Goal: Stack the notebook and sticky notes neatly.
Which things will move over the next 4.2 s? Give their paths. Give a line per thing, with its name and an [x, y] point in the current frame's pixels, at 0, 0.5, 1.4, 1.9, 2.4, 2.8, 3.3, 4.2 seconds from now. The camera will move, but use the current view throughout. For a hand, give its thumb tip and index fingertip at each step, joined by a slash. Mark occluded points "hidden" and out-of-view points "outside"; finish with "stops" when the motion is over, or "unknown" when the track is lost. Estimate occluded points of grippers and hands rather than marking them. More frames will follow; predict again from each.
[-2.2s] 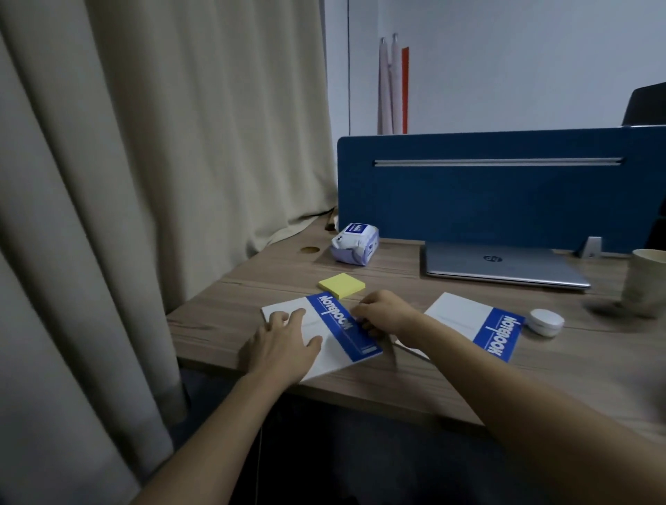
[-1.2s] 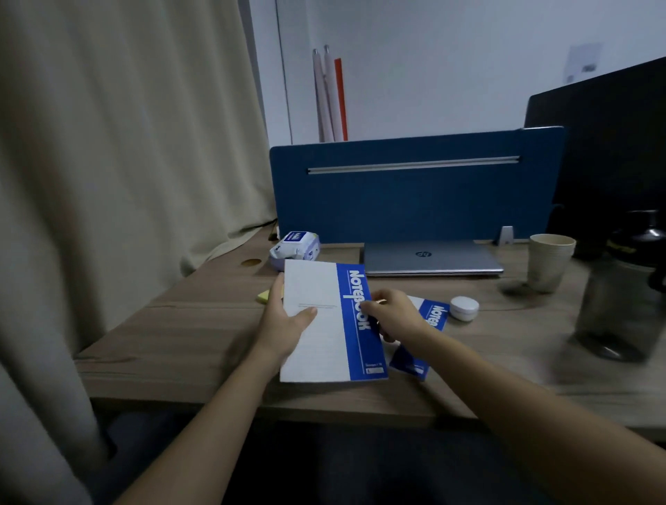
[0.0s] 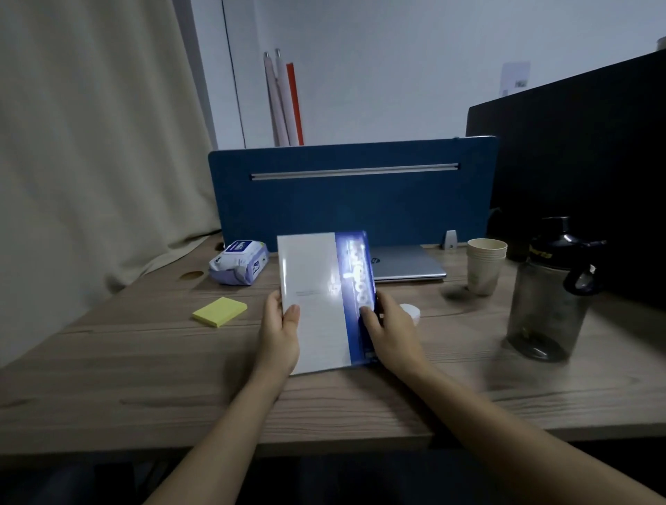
white and blue notebook: [327, 300] [313, 272] [276, 295] [277, 283] [279, 271] stops
yellow sticky note pad: [220, 311] [220, 311] [220, 311] [220, 311] [220, 311] [220, 311] [222, 304] [275, 312]
small white earbud case: [411, 313] [411, 313] [411, 313] [411, 313] [411, 313] [411, 313] [411, 313] [373, 311]
left hand: [294, 306]/[293, 292] [287, 316]/[280, 314] [265, 318]/[256, 302] [262, 299]/[244, 300] [250, 293]/[251, 288] [246, 294]/[247, 279] [233, 311]/[199, 304] [279, 328]/[254, 286]
right hand: [365, 305]/[363, 299] [345, 308]/[345, 286] [288, 318]/[299, 304] [290, 301]/[304, 299] [292, 285]/[305, 282] [300, 286]/[308, 283] [341, 307]/[348, 304] [366, 321]/[375, 309]

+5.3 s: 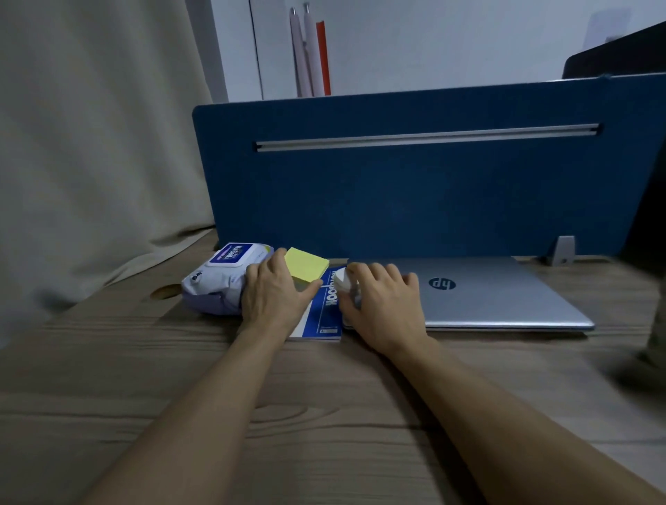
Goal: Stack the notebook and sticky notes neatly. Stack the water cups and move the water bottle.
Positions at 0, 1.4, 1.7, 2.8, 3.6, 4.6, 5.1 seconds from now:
yellow sticky note pad: [304, 264] [308, 283] stops
small white earbud case: [343, 281] [302, 303] [304, 302] [310, 304] stops
pack of wet wipes: [224, 277] [239, 272] [236, 273] [226, 277] stops
gray water bottle with black lid: outside outside outside outside outside [546, 294] [527, 284]
left hand: [321, 280]/[280, 250] [258, 297]/[226, 258] [247, 297]/[220, 260] [452, 472]/[414, 367] outside [583, 407]/[537, 327] outside
right hand: [343, 289]/[353, 275] [307, 302]/[317, 296] [309, 301]/[316, 287] [542, 442]/[538, 394] outside [612, 405]/[627, 356] outside

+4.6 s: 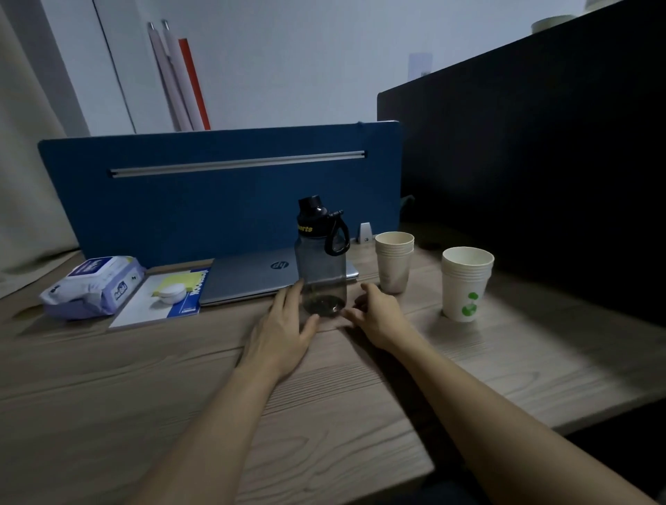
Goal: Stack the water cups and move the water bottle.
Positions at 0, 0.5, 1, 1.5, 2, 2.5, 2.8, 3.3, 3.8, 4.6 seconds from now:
stack of paper cups: [394, 261] [394, 261] [394, 261] [394, 261] [394, 261] [394, 261] [394, 261] [394, 261] [394, 267] [370, 252]
stack of paper cups with green print: [465, 283] [465, 283] [461, 282] [442, 277] [425, 214] [395, 210] [394, 245] [394, 245] [394, 245] [369, 232]
left hand: [319, 311]/[302, 276] [358, 348]/[351, 310] [380, 333]/[378, 305] [375, 319]/[370, 296] [362, 322]/[360, 300] [355, 320]/[357, 298] [355, 320]/[358, 299] [331, 304]/[332, 289] [324, 300]/[296, 272] [329, 292]/[313, 263]
right hand: [342, 310]/[358, 285] [432, 325]/[448, 316] [454, 303]/[482, 289] [429, 292]/[451, 271] [410, 231]/[433, 207] [381, 223]/[404, 205] [382, 253]/[413, 230] [397, 284]/[418, 268] [396, 285]/[408, 269] [371, 259]/[381, 252]

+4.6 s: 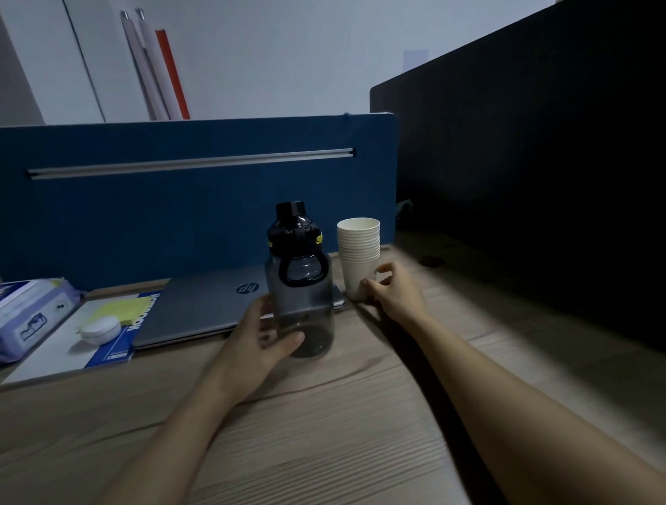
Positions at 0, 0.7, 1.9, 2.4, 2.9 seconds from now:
gray water bottle with black lid: [300, 283] [300, 284] [401, 292] [396, 269] [381, 237]
stack of paper cups: [360, 274] [340, 254] stops
stack of paper cups with green print: [359, 248] [338, 233] stops
left hand: [303, 333]/[283, 293] [304, 346]/[289, 308] [377, 406]/[388, 340] [301, 348]/[301, 307] [288, 310]/[291, 291]
right hand: [362, 282]/[375, 271] [345, 278]/[344, 261] [407, 361]/[421, 309] [386, 323]/[407, 287] [367, 277]/[384, 265]

